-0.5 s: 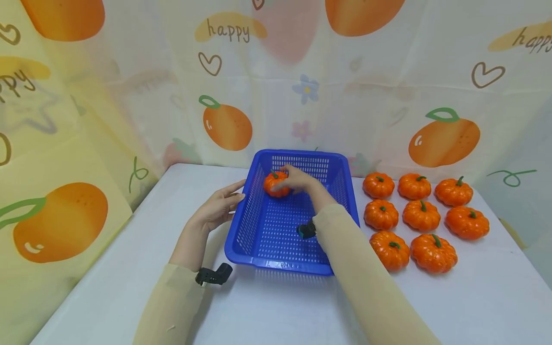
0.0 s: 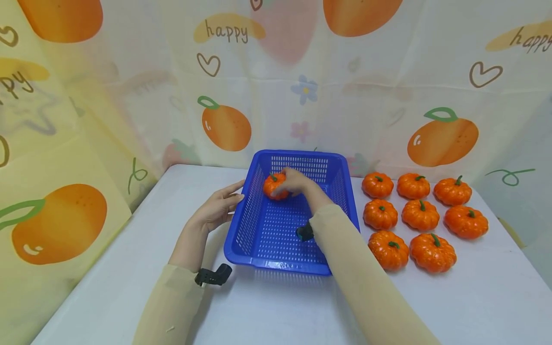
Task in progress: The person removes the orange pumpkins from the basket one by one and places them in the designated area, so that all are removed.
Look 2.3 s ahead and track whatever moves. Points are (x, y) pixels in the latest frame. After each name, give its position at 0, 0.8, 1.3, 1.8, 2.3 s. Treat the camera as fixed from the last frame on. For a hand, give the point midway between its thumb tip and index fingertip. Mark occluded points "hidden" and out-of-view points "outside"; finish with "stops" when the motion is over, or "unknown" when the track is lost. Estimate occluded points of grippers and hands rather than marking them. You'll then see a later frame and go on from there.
small orange pumpkin: (276, 186) (283, 153) (298, 135) (351, 140) (425, 170)
right hand: (272, 183) (277, 151) (293, 133) (346, 138) (421, 169)

